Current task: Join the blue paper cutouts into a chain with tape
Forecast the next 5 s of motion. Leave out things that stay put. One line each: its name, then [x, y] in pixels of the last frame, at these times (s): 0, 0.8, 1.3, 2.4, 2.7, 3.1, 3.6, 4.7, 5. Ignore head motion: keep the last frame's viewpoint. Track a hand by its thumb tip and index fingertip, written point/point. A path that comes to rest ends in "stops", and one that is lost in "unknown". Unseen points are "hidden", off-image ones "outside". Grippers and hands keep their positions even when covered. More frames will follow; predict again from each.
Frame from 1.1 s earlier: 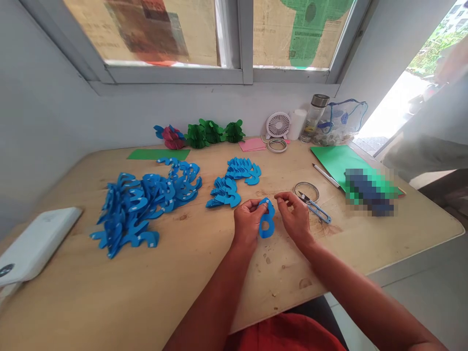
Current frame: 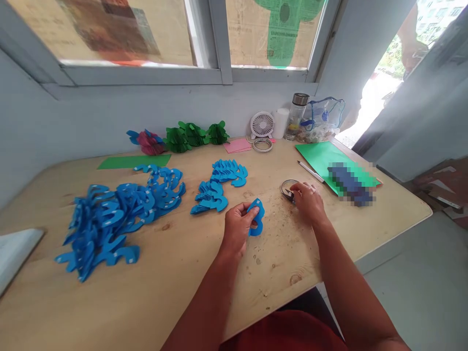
blue paper cutout: [257, 217] [256, 217] [257, 218] [255, 216] [250, 212] [250, 212] [256, 205] [253, 203] [249, 204]
left hand: [262, 208]/[259, 207] [263, 207]/[259, 211] [262, 208]/[259, 209] [259, 206]/[259, 209] [253, 203]/[252, 206] [254, 203]/[252, 204] [260, 206]/[261, 205] [261, 206]/[255, 201] [256, 204]/[251, 202]
right hand: [296, 192]/[290, 191] [297, 194]/[291, 193] [296, 193]/[291, 191] [289, 187]/[291, 191] [264, 209]/[268, 212] [255, 218]/[257, 221] [262, 207]/[263, 209] [262, 201]/[264, 204] [261, 203]/[262, 206]

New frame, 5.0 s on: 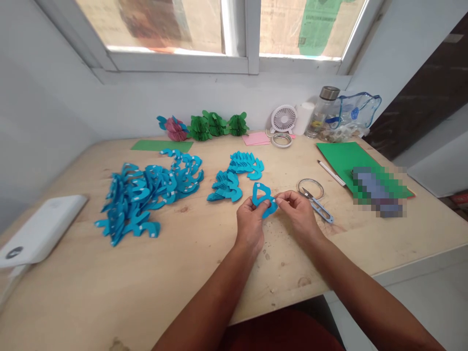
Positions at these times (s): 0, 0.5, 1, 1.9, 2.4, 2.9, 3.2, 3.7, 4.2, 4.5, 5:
left hand: [272, 200]/[266, 197] [276, 201]/[269, 196] [278, 202]/[270, 197] [279, 202]/[268, 199] [278, 202]/[267, 199] [275, 202]/[265, 196] [268, 193]/[270, 190] [274, 198]/[272, 202] [257, 191]/[258, 197] [256, 190]/[258, 198] [261, 189]/[261, 197]
right hand: [276, 200]/[277, 203] [278, 198]/[278, 200] [278, 198]/[279, 200] [278, 199]/[279, 202] [278, 199]/[279, 202] [277, 199]/[275, 199] [280, 196]/[280, 199] [280, 196]/[276, 206] [267, 212]/[268, 216] [265, 213]/[268, 218] [270, 206]/[270, 210]

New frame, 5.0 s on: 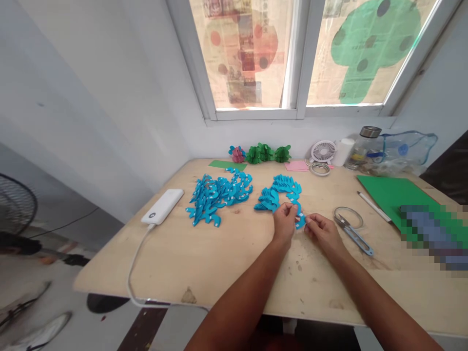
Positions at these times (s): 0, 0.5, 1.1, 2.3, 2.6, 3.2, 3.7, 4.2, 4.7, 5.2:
left hand: [298, 205]/[298, 212] [226, 191]/[228, 195] [269, 214]/[271, 208] [300, 235]/[300, 222] [306, 234]/[309, 215] [303, 217]/[301, 217] stops
right hand: [305, 220]/[304, 226] [301, 227]/[300, 231] [302, 229]/[299, 232] [304, 221]/[307, 232] [306, 219]/[305, 229] [301, 224]/[307, 235] [343, 218]/[338, 219] [346, 225]/[343, 225] stops

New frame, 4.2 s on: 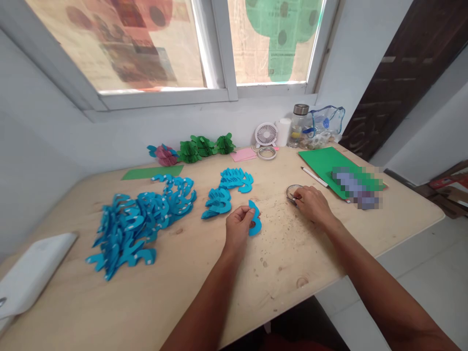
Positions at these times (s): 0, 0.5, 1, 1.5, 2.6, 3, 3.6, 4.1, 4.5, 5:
right hand: [298, 201]/[296, 201] [298, 200]/[293, 200] [299, 199]/[294, 201] [298, 198]/[295, 202] [298, 198]/[295, 200] [298, 197]/[296, 201] [299, 197]/[297, 201] [299, 194]/[298, 197] [261, 204]/[263, 206] [257, 206]/[259, 208]

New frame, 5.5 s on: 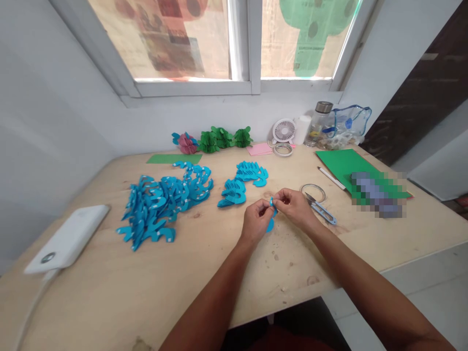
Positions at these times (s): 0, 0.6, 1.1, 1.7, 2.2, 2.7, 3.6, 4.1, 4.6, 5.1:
blue paper cutout: [271, 215] [270, 214] [271, 217] [262, 206] [266, 208] [272, 212] [263, 208] [259, 204] [253, 203] [261, 206]
blue-handled thread snips: [320, 210] [320, 210] [320, 210] [320, 210] [316, 203] [336, 194] [296, 203] [284, 199] [283, 205] [293, 197]
thin roll of white tape: [313, 193] [313, 193] [313, 193] [313, 193] [313, 193] [341, 200] [278, 199] [269, 216] [271, 208] [280, 207]
left hand: [274, 209]/[274, 214] [272, 205]/[272, 211] [273, 206]/[272, 212] [266, 201]/[265, 202] [266, 207]/[258, 190] [276, 207]/[268, 190] [275, 206]/[272, 197] [265, 205]/[270, 201] [263, 200]/[262, 198] [275, 204]/[274, 208]
right hand: [274, 202]/[274, 204] [274, 203]/[273, 204] [272, 201]/[274, 204] [296, 187]/[293, 190] [315, 211]/[317, 207] [338, 193]/[337, 194] [293, 200]/[290, 203] [288, 203]/[284, 203] [277, 218]/[277, 212] [285, 207]/[287, 207]

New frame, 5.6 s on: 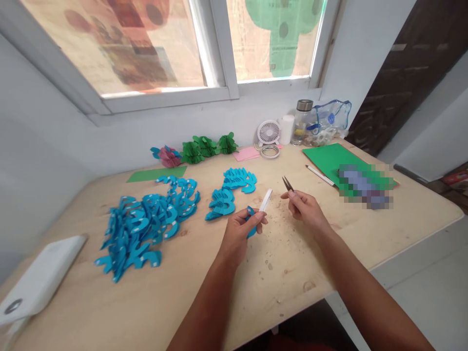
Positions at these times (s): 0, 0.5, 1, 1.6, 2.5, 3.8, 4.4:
blue paper cutout: [252, 221] [250, 221] [251, 221] [250, 220] [251, 214] stops
blue-handled thread snips: [290, 190] [288, 201] [286, 198] [285, 194] [273, 207] [269, 210] [267, 210]
thin roll of white tape: [264, 204] [266, 201] [268, 202] [268, 204] [259, 225] [254, 230] [256, 230]
right hand: [288, 193]/[282, 199] [286, 195]/[279, 209] [286, 197]/[281, 209] [286, 198]/[282, 207] [276, 211]/[273, 217] [270, 215]/[268, 218] [270, 215]/[268, 221]

